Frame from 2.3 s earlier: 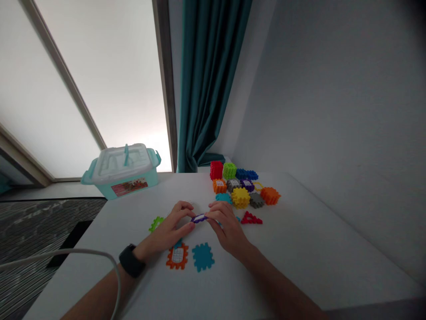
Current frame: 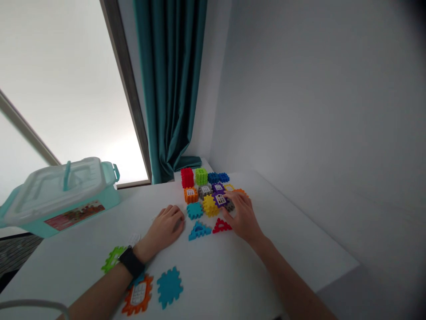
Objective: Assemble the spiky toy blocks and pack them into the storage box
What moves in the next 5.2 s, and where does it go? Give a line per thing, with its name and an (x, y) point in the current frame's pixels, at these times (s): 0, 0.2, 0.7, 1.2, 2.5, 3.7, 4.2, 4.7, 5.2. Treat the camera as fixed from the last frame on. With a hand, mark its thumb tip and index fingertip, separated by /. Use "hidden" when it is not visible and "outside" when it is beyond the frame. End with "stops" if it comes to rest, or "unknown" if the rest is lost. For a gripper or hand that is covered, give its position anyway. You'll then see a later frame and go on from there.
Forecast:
purple spiky tile with white center: (220, 200) (228, 190) (222, 186) (219, 185) (219, 186) (215, 188) stops
lime green spiky tile: (116, 259) (116, 259) (116, 259) (116, 259) (116, 259) (116, 259) (115, 260) (126, 244) (144, 234)
left hand: (183, 223)/(184, 224) (183, 222)/(183, 223) (183, 222)/(184, 223) (182, 223)/(184, 223) (182, 223)/(184, 223) (133, 234)/(136, 231) (102, 276)/(118, 250) (113, 262)/(121, 244) (138, 249)/(137, 228)
right hand: (225, 208)/(222, 197) (231, 197)/(229, 191) (224, 190)/(225, 188) (222, 191)/(222, 189) (219, 192)/(219, 190) (170, 236)/(167, 234) (143, 257)/(140, 255) (155, 245)/(147, 243) (159, 247)/(151, 246)

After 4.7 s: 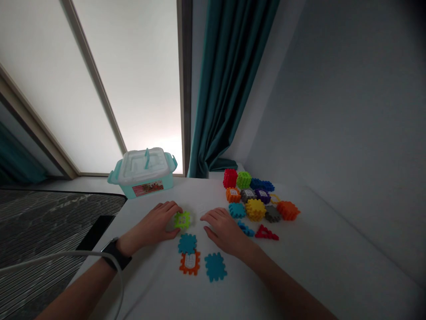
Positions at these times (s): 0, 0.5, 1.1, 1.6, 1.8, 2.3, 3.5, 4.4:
lime green spiky tile: (183, 220) (200, 216) (204, 219) (204, 222) (205, 222) (208, 221) (210, 232) (206, 222)
left hand: (175, 230)/(181, 218) (195, 227)/(197, 209) (199, 228)/(197, 212) (198, 230)/(199, 216) (198, 232)/(199, 220) (200, 220)/(199, 228) (202, 240)/(210, 223) (200, 230)/(201, 220)
right hand: (206, 228)/(200, 225) (212, 230)/(207, 227) (212, 231)/(209, 225) (215, 230)/(209, 225) (215, 231)/(210, 227) (218, 220)/(215, 221) (216, 225)/(215, 221) (216, 231)/(209, 230)

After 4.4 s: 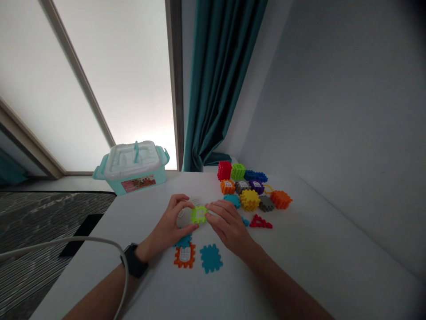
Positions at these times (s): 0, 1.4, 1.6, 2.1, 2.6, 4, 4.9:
lime green spiky tile: (200, 213) (201, 212) (202, 213) (205, 212) (218, 202) (244, 173) (240, 166)
left hand: (194, 223)/(194, 212) (193, 222)/(193, 206) (195, 224)/(195, 207) (199, 223)/(199, 208) (209, 212)/(210, 197) (213, 206)/(216, 200) (213, 206)/(215, 200)
right hand: (210, 222)/(203, 222) (206, 224)/(203, 212) (206, 223)/(204, 212) (209, 222)/(206, 210) (218, 211)/(217, 201) (246, 181)/(247, 174) (242, 170)/(241, 165)

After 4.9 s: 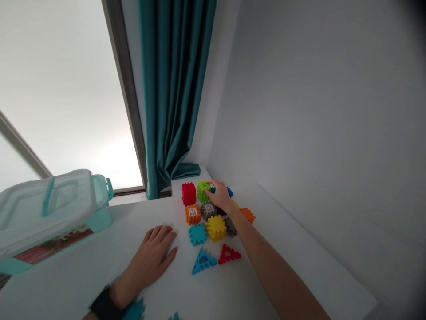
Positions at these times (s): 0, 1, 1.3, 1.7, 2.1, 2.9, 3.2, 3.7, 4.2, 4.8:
teal spiky square tile: (134, 310) (134, 310) (134, 310) (134, 310) (134, 310) (134, 310) (134, 310) (134, 308) (143, 270) (146, 264)
teal spiky square tile: (174, 317) (174, 317) (174, 317) (174, 317) (174, 317) (174, 317) (174, 317) outside (170, 268) (165, 269)
orange spiky tile with white center: outside outside outside outside outside outside outside outside (145, 291) (139, 302)
left hand: (174, 249)/(178, 238) (174, 249)/(178, 238) (174, 249)/(178, 238) (173, 250)/(178, 239) (172, 251)/(172, 249) (145, 278)/(147, 273) outside/(131, 307) outside/(138, 302) (138, 294)/(143, 270) (139, 288)/(141, 265)
right hand: (207, 191)/(206, 185) (206, 191)/(206, 184) (208, 193)/(207, 187) (204, 208)/(199, 201) (186, 244)/(180, 234) (166, 275)/(157, 267) (155, 310)/(142, 303) outside (162, 290)/(156, 279) (154, 281)/(149, 263)

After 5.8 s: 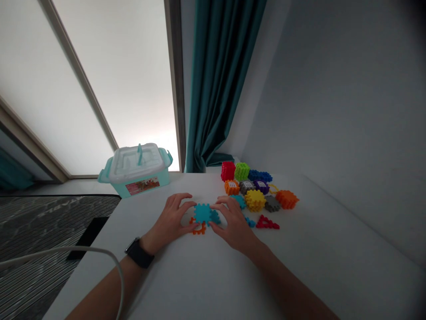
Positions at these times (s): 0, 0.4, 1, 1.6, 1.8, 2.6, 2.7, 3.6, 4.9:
left hand: (196, 223)/(197, 208) (196, 224)/(196, 208) (195, 223)/(199, 206) (191, 211)/(193, 210) (190, 211)/(193, 211) (196, 225)/(198, 208) (196, 224)/(197, 209) (200, 215)/(198, 226) (198, 227)/(199, 210)
right hand: (213, 220)/(210, 209) (212, 221)/(210, 209) (211, 224)/(203, 213) (210, 221)/(204, 215) (210, 224)/(203, 211) (209, 224)/(205, 213) (211, 222)/(205, 214) (214, 211)/(216, 220) (209, 226)/(205, 215)

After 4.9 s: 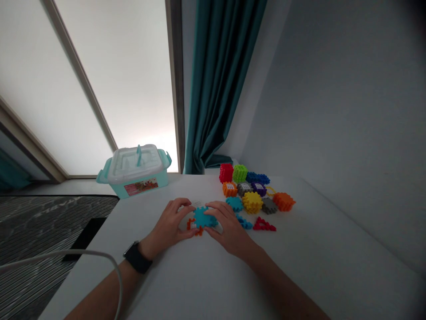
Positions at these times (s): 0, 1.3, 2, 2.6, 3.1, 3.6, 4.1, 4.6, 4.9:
teal spiky square tile: (203, 216) (237, 201) stops
orange spiky tile with white center: (195, 228) (195, 228) (196, 226) (195, 227) (195, 226) (197, 220) (201, 219) stops
left hand: (196, 228)/(197, 211) (194, 223)/(200, 213) (194, 224)/(200, 217) (192, 236)/(193, 222) (192, 235)/(193, 221) (193, 229)/(194, 213) (197, 222)/(199, 221) (199, 226)/(198, 206) (197, 227)/(197, 209)
right hand: (207, 227)/(203, 216) (241, 207)/(238, 199) (237, 207)/(232, 196) (203, 232)/(197, 226) (203, 234)/(197, 228) (208, 227)/(201, 223) (208, 217)/(207, 220) (209, 217)/(208, 206) (208, 218)/(208, 208)

